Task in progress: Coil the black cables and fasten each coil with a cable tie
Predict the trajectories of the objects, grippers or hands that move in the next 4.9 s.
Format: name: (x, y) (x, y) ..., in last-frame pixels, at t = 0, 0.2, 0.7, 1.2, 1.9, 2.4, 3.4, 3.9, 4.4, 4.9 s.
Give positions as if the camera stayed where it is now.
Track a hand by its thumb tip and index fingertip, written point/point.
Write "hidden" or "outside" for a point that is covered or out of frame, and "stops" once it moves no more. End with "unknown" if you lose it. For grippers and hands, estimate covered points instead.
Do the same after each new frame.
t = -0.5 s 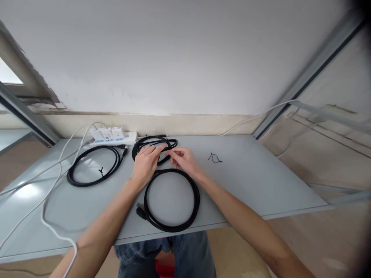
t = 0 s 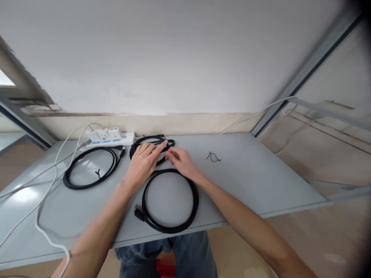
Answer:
black twist tie: hidden hidden (166, 152) (163, 153) (162, 153) (164, 154) (165, 154) (168, 151) (191, 132) (198, 138)
left hand: (161, 155)/(167, 142) (159, 155)/(165, 147) (160, 155)/(164, 145) (158, 155)/(163, 146) (158, 155)/(163, 147) (159, 156)/(164, 148) (161, 156)/(165, 149) (161, 155)/(161, 149) (166, 158)/(161, 164) (163, 162)/(158, 167)
right hand: (166, 153)/(167, 160) (163, 154)/(165, 162) (167, 155)/(167, 162) (165, 149)/(163, 161) (162, 154)/(167, 165) (162, 156)/(165, 165) (167, 157)/(167, 163) (172, 154)/(167, 155) (193, 139)/(190, 136) (203, 139)/(200, 143)

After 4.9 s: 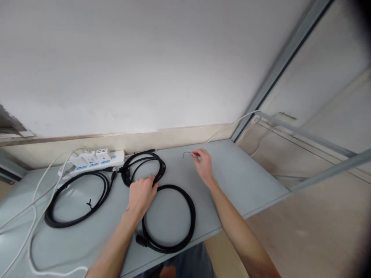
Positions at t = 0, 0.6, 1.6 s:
black twist tie: (189, 153) (207, 170) (207, 170)
left hand: (158, 180)/(153, 185) (160, 183)/(148, 192) (139, 174)/(136, 177)
right hand: (193, 153)/(191, 157) (214, 175)/(209, 168) (161, 164)/(163, 165)

